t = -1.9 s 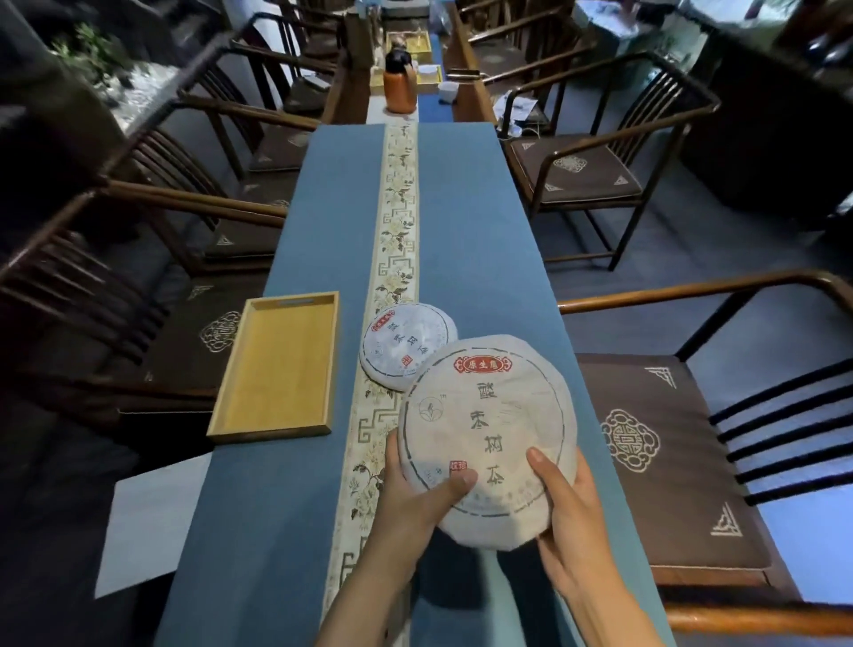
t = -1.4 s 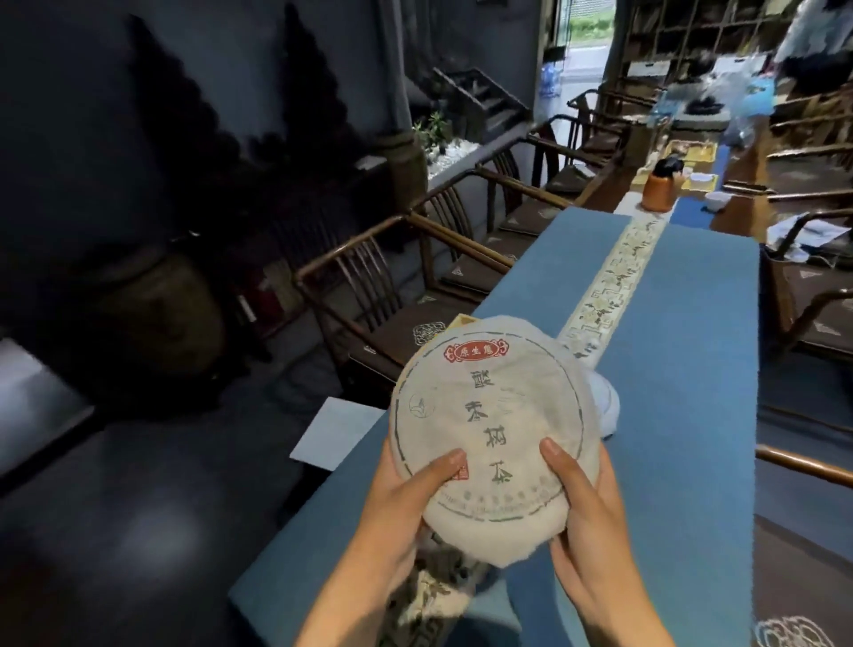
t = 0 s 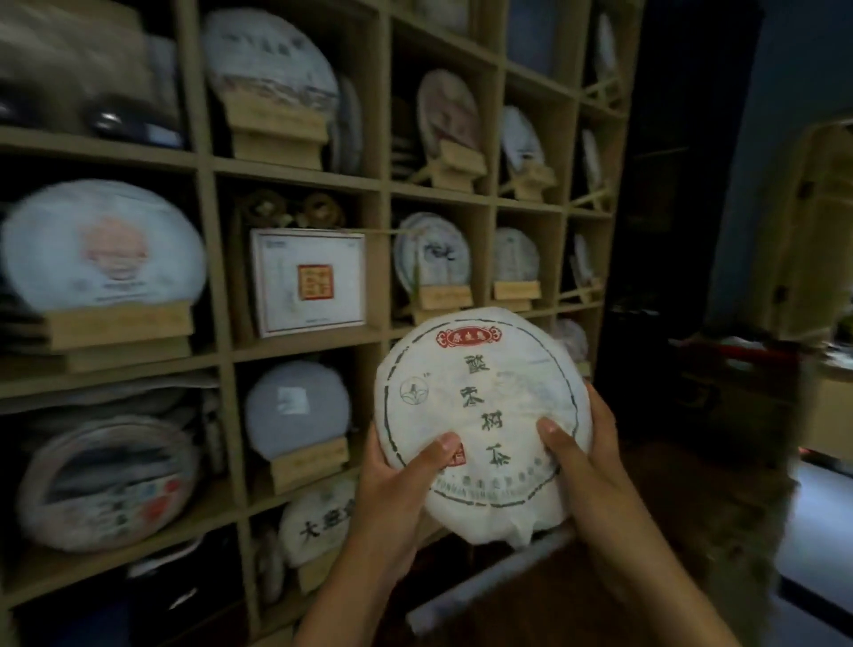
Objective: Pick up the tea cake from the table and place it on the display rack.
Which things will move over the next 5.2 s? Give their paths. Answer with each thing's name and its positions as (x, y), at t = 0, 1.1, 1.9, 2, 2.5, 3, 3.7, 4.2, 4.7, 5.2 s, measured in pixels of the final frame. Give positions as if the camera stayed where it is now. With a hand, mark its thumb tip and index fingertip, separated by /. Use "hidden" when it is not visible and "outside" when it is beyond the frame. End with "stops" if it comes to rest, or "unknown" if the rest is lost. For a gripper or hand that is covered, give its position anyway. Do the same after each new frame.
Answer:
white paper-wrapped tea cake with red label: (482, 424) (412, 376) (292, 322) (286, 328) (356, 347) (533, 355) (580, 375) (509, 386) (508, 382) (503, 378)
left hand: (462, 442)/(423, 392) (429, 421)/(321, 363) (293, 374)/(161, 306) (290, 381)/(164, 315) (330, 397)/(278, 361) (528, 379)/(447, 311) (579, 385)/(530, 341) (444, 384)/(423, 383) (437, 417)/(394, 398) (435, 421)/(402, 408)
right hand: (547, 415)/(576, 372) (457, 370)/(470, 332) (339, 344)/(397, 268) (334, 349)/(369, 279) (403, 366)/(406, 320) (565, 373)/(563, 335) (605, 377)/(614, 351) (531, 382)/(525, 366) (528, 379)/(524, 363) (525, 375)/(516, 361)

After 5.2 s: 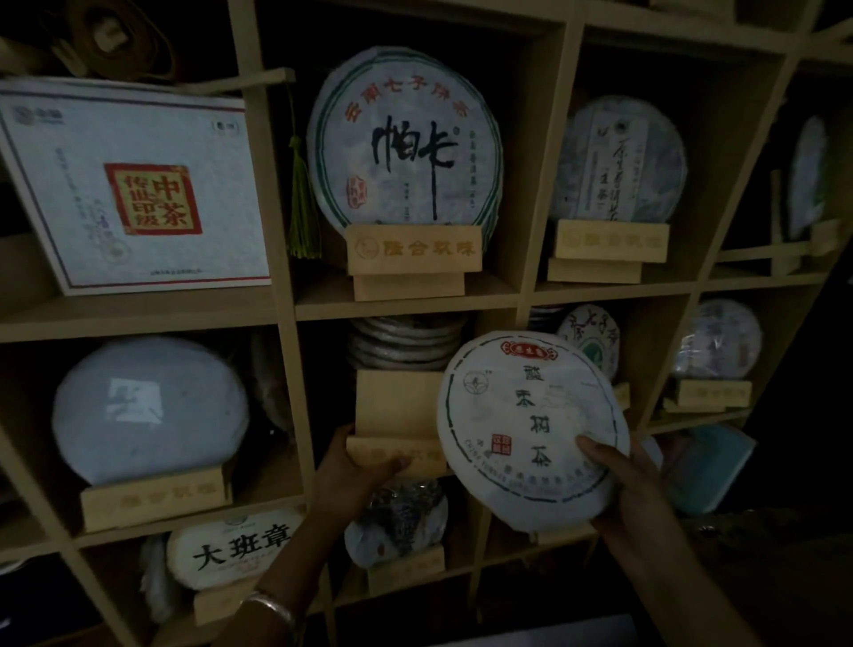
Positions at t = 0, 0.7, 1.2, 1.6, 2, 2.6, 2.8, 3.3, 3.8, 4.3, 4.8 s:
white paper-wrapped tea cake with red label: (533, 430) (569, 402) (606, 396) (601, 414) (558, 407) (469, 415) (449, 408) (414, 397) (399, 390) stops
wooden tea cake stand: (399, 430) (490, 527) (564, 579) (572, 592) (537, 569) (463, 545) (441, 525) (402, 487) (390, 463) stops
left hand: (406, 460)/(367, 421) (467, 549)/(451, 473) (536, 589)/(505, 483) (548, 604)/(512, 468) (500, 575)/(479, 474) (439, 555)/(421, 467) (422, 531)/(404, 458) (393, 484)/(376, 438) (375, 459)/(358, 425) (377, 452)/(351, 436) (361, 451)/(342, 440)
right hand: (579, 440)/(574, 398) (626, 427)/(632, 372) (674, 438)/(728, 365) (715, 440)/(687, 393) (689, 398)/(642, 375) (541, 391)/(531, 380) (516, 420)/(516, 393) (457, 411)/(463, 390) (436, 404)/(446, 384) (438, 396)/(451, 385) (441, 395)/(457, 383)

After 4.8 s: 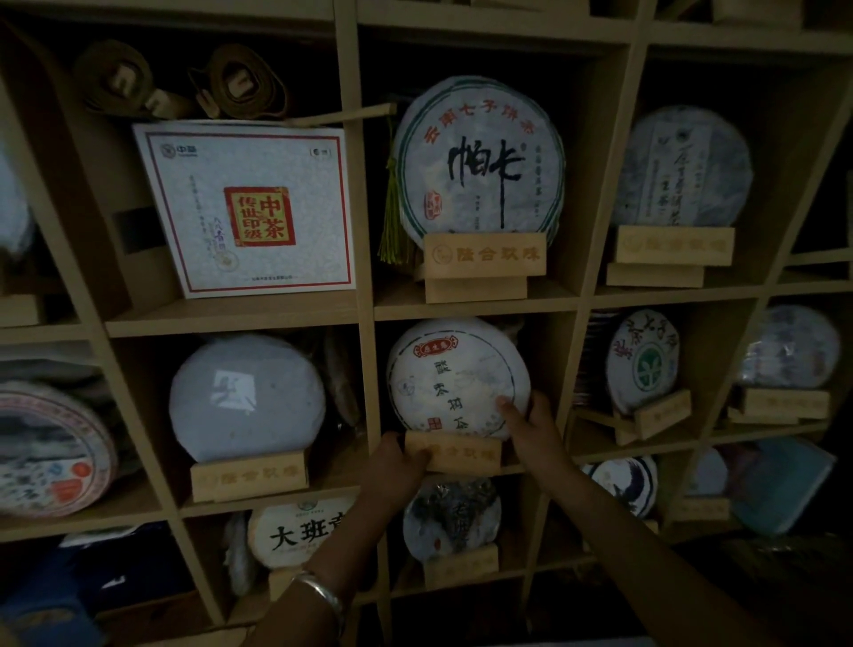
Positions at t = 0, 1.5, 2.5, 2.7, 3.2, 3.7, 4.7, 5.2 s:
right hand: (500, 394)/(514, 385) outside unknown

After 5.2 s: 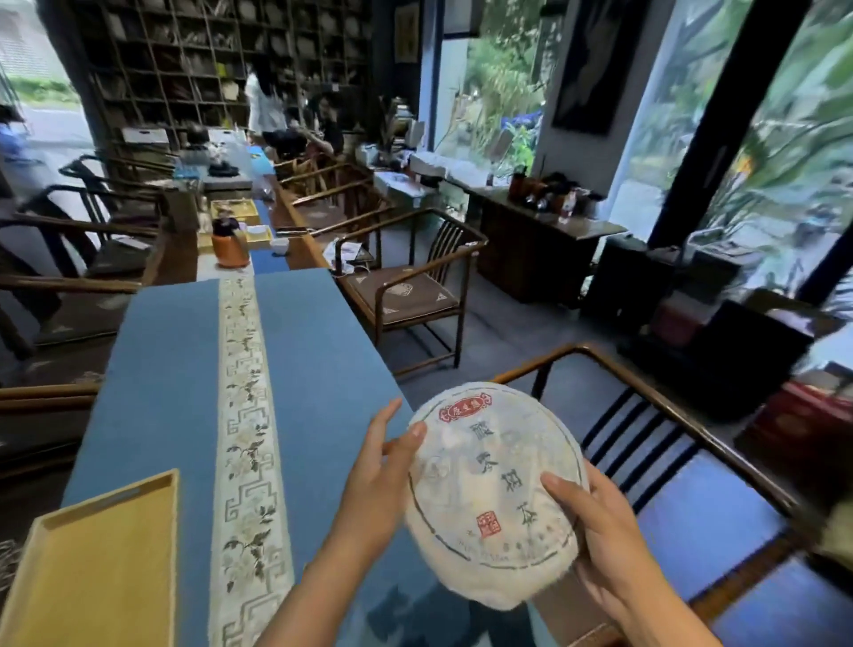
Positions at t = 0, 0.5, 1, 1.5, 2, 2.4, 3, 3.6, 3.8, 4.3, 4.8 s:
white paper-wrapped tea cake with red label: (496, 491) outside hidden hidden hidden hidden hidden hidden hidden hidden hidden
left hand: (417, 422)/(407, 391) outside unknown
right hand: (538, 484)/(531, 454) outside unknown

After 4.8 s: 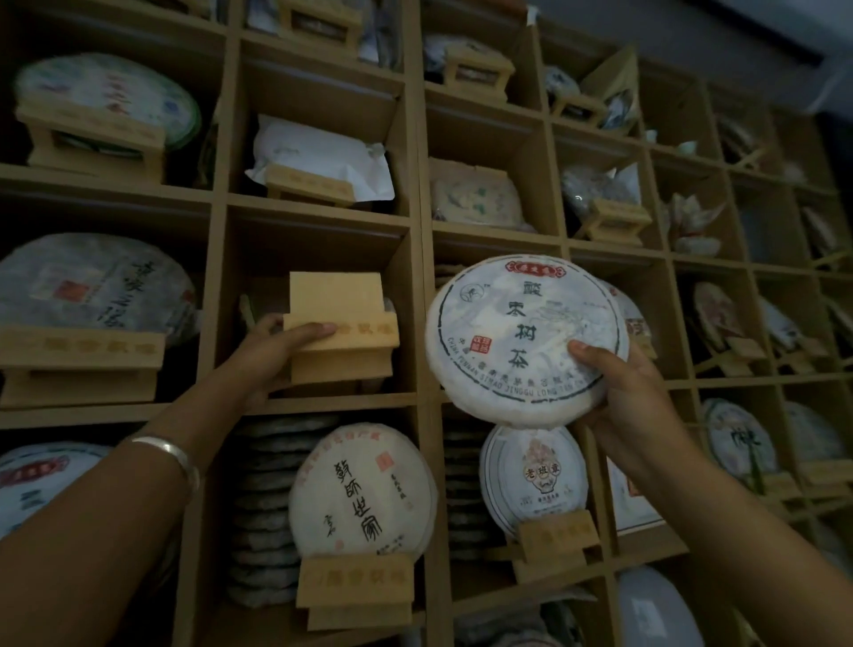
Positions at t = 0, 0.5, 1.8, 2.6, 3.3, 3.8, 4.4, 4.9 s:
white paper-wrapped tea cake with red label: (526, 341) (551, 305) (429, 373) (337, 290) (335, 296) (329, 308) stops
wooden tea cake stand: (340, 330) (459, 412) (413, 487) (339, 376) (334, 366) (322, 364) stops
left hand: (333, 325)/(303, 314) (446, 400)/(435, 361) (404, 475)/(376, 411) (328, 346)/(293, 325) (323, 343)/(311, 332) (315, 342)/(299, 343) (309, 337)/(281, 338) (304, 341)/(267, 340)
right hand: (568, 345)/(572, 309) (604, 307)/(602, 271) (478, 331)/(466, 339) (384, 273)/(410, 289) (370, 297)/(377, 309) (357, 310)/(368, 312) (352, 317)/(378, 330) (342, 337)/(360, 344)

